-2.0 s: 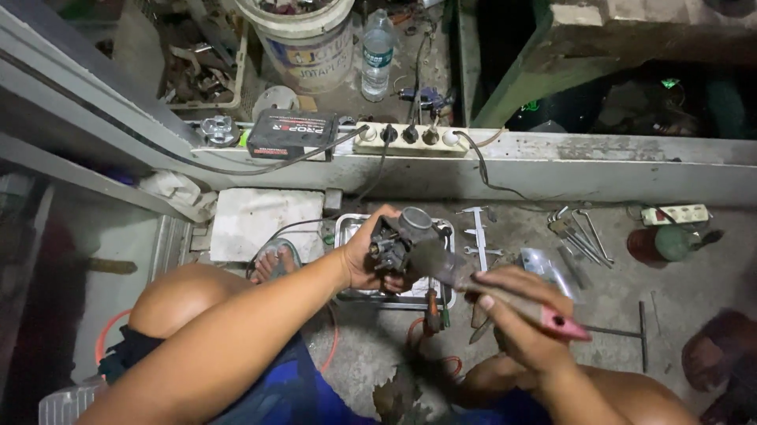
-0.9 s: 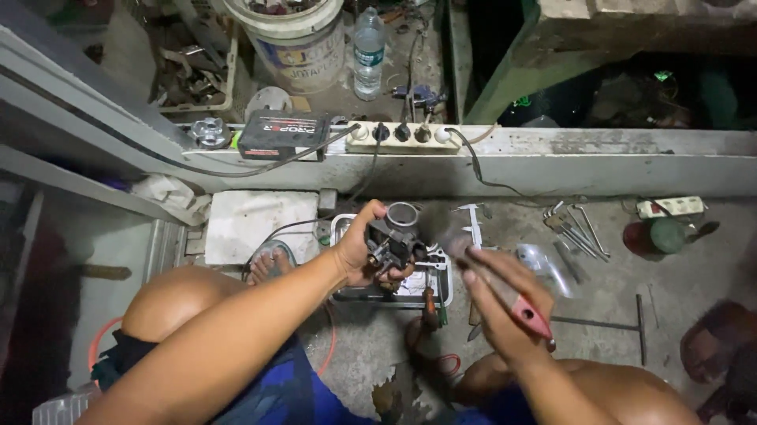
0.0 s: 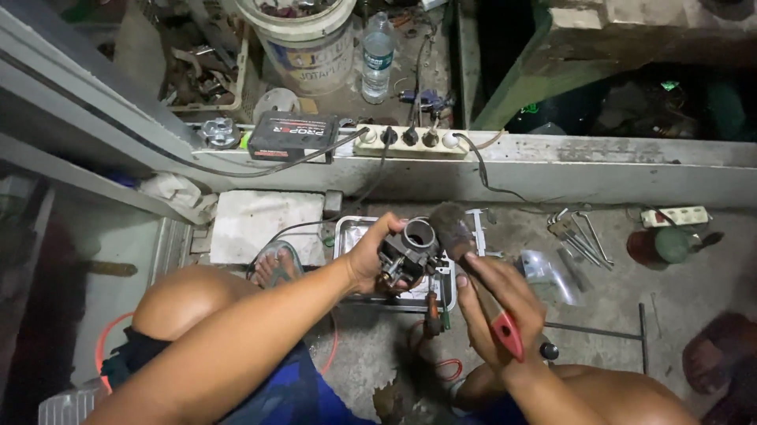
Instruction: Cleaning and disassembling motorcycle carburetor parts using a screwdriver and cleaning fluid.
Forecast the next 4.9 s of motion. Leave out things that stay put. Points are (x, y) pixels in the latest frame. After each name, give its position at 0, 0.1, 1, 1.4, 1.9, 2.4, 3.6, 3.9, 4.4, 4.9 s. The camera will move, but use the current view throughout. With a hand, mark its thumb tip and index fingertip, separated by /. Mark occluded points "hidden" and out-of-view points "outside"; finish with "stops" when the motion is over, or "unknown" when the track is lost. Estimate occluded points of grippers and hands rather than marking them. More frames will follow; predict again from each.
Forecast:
gray metal carburetor: (408, 251) (404, 245) (403, 230) (407, 236) (405, 234) (400, 229) (391, 222) (397, 220) (405, 220) (399, 223)
paintbrush with red-tipped handle: (479, 283) (477, 289) (503, 297) (517, 291) (500, 289) (488, 276) (460, 267) (459, 273) (469, 268) (470, 270)
left hand: (404, 224)/(430, 252) (400, 219)/(426, 236) (394, 207)/(417, 223) (399, 211)/(420, 230) (399, 210)/(418, 229) (396, 203)/(424, 240) (396, 189)/(410, 222) (395, 187)/(416, 218) (395, 192)/(418, 223) (397, 196)/(420, 227)
right hand: (460, 284)/(472, 261) (460, 289)/(469, 268) (478, 289)/(484, 270) (489, 282)/(497, 262) (478, 293)/(478, 274) (467, 278)/(466, 260) (459, 278)/(443, 256) (454, 278)/(436, 259) (468, 276)/(450, 259) (471, 284)/(451, 262)

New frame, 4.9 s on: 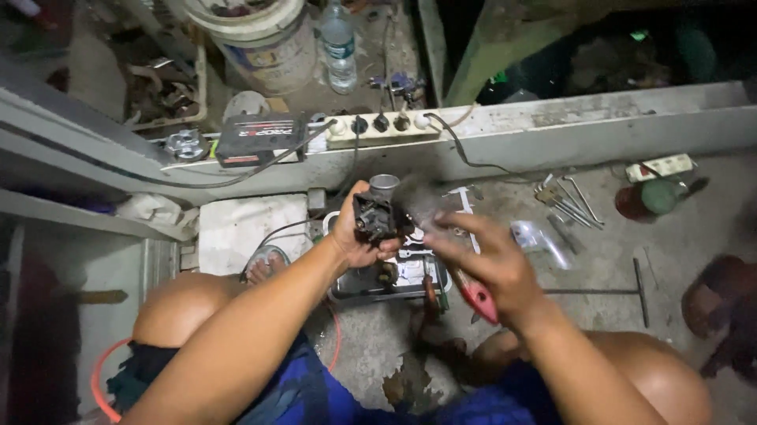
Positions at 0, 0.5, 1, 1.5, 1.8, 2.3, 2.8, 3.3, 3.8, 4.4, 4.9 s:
gray metal carburetor: (377, 213) (384, 215) (384, 212) (392, 192) (384, 188) (385, 194) (400, 227) (394, 240) (392, 237) (390, 233) (393, 223)
paintbrush with red-tipped handle: (450, 250) (469, 237) (472, 241) (462, 263) (449, 264) (465, 252) (519, 251) (483, 290) (468, 284) (469, 278) (467, 305)
left hand: (372, 186)/(399, 214) (374, 182)/(407, 224) (374, 180)/(400, 216) (386, 190)/(386, 204) (390, 188)/(383, 187) (389, 184)/(381, 190) (384, 212)/(382, 219) (420, 255)/(399, 235) (389, 231)/(379, 232) (384, 222)/(369, 217) (389, 231)/(365, 214)
right hand: (452, 265)/(431, 245) (458, 241)/(453, 226) (456, 239)/(452, 222) (448, 262)/(442, 243) (436, 269)/(430, 247) (448, 252)/(444, 234) (495, 252)/(497, 234) (452, 281)/(452, 263) (450, 270)/(446, 255) (449, 270)/(450, 252) (449, 290)/(450, 276)

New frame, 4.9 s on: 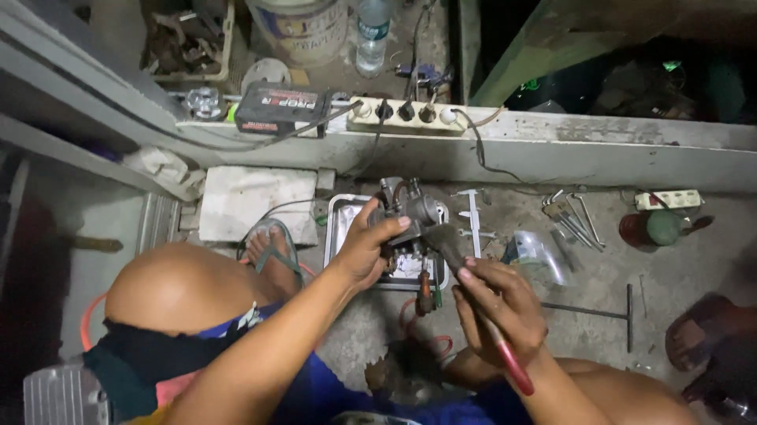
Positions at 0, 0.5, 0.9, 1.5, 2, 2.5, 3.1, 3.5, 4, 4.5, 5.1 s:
gray metal carburetor: (407, 214) (409, 218) (411, 217) (397, 212) (400, 223) (391, 222) (397, 233) (399, 230) (396, 238) (395, 235) (377, 240)
paintbrush with red-tipped handle: (477, 305) (481, 305) (483, 298) (483, 295) (481, 289) (471, 297) (486, 295) (484, 308) (476, 298) (484, 269) hidden
left hand: (404, 221)/(379, 200) (425, 241)/(384, 193) (432, 242)/(391, 190) (402, 229)/(374, 197) (394, 228)/(388, 212) (385, 228)/(357, 206) (387, 218)/(403, 217) (391, 220)/(402, 212) (381, 220)/(410, 220) (390, 219)/(387, 221) (366, 229)/(370, 225)
right hand: (459, 287)/(465, 274) (461, 285)/(464, 269) (468, 283)/(475, 270) (467, 273)/(470, 262) (466, 268)/(463, 258) (450, 280)/(459, 265) (469, 272)/(464, 265) (472, 297)/(462, 282) (477, 299)/(457, 265) (465, 262)/(467, 245) (357, 305)/(353, 297)

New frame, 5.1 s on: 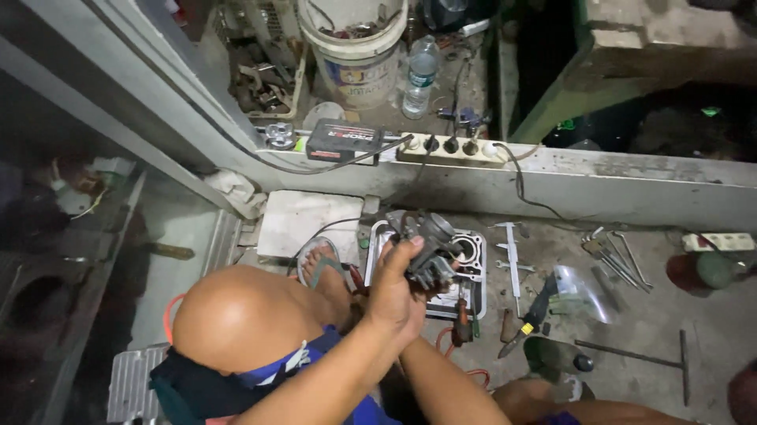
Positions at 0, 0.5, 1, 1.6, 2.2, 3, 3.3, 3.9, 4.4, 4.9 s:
gray metal carburetor: (428, 249) (442, 227) (468, 257) (465, 252) (471, 259) (475, 246) (466, 237) (472, 244) (464, 243) (462, 245)
paintbrush with red-tipped handle: hidden hidden (561, 312) (546, 296) (566, 295) (567, 325) (555, 322) (567, 321) (548, 320) (552, 331)
left hand: (419, 238)/(421, 237) (431, 214)/(445, 211) (466, 237)/(472, 243) (461, 234)/(453, 237) (473, 242)/(464, 248) (480, 244)/(451, 228) (475, 241)/(438, 216) (477, 247)/(441, 226) (470, 248)/(442, 223) (466, 250)/(445, 227)
right hand: (396, 323)/(392, 316) (463, 308)/(459, 294) (522, 298)/(524, 275) (502, 275)/(503, 258) (513, 271)/(514, 254) (521, 291)/(536, 272) (517, 284)/(528, 266) (526, 284)/(535, 266) (514, 283)/(520, 266) (518, 287)/(516, 277)

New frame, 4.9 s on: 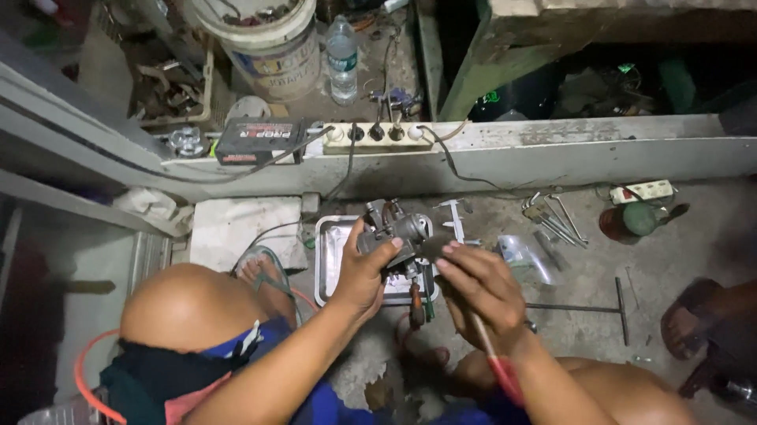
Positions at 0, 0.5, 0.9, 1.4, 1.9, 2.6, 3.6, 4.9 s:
gray metal carburetor: (394, 236) (409, 253) (402, 253) (404, 258) (402, 258) (398, 256) (399, 259) (420, 261)
paintbrush with red-tipped handle: (475, 316) (488, 319) (528, 303) (481, 312) (482, 321) (470, 316) (500, 292) (494, 319)
left hand: (395, 242)/(377, 219) (398, 239)/(412, 229) (378, 230)/(411, 246) (390, 231)/(420, 250) (387, 236)/(414, 254) (384, 233)/(413, 254) (378, 237)/(417, 251) (401, 229)/(428, 259)
right hand: (442, 275)/(437, 267) (450, 282)/(443, 270) (474, 267)/(482, 250) (447, 278)/(443, 268) (440, 290)/(435, 276) (448, 303)/(429, 273) (465, 256)/(471, 237) (446, 297)/(449, 279)

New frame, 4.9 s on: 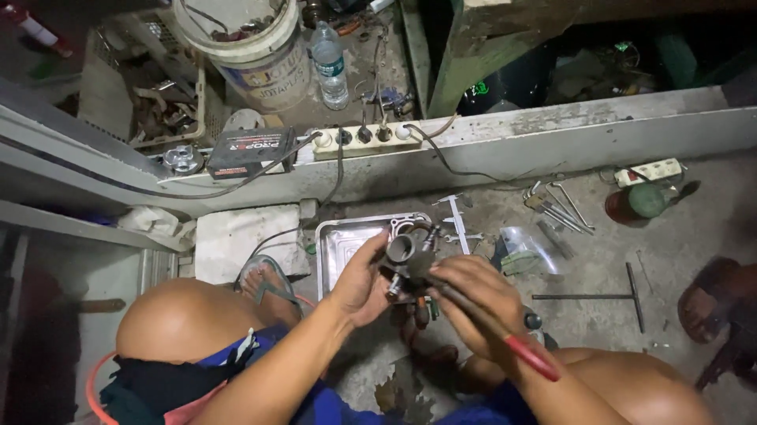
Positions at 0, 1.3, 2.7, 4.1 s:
gray metal carburetor: (407, 260) (408, 257) (401, 253) (417, 277)
paintbrush with red-tipped handle: (479, 314) (494, 283) (476, 296) (463, 272)
left hand: (385, 230)/(415, 257) (439, 284)/(399, 225) (415, 279)/(390, 224) (408, 303)/(405, 230)
right hand: (431, 294)/(431, 276) (441, 267)/(439, 256) (433, 276)/(427, 256) (423, 279)/(420, 271)

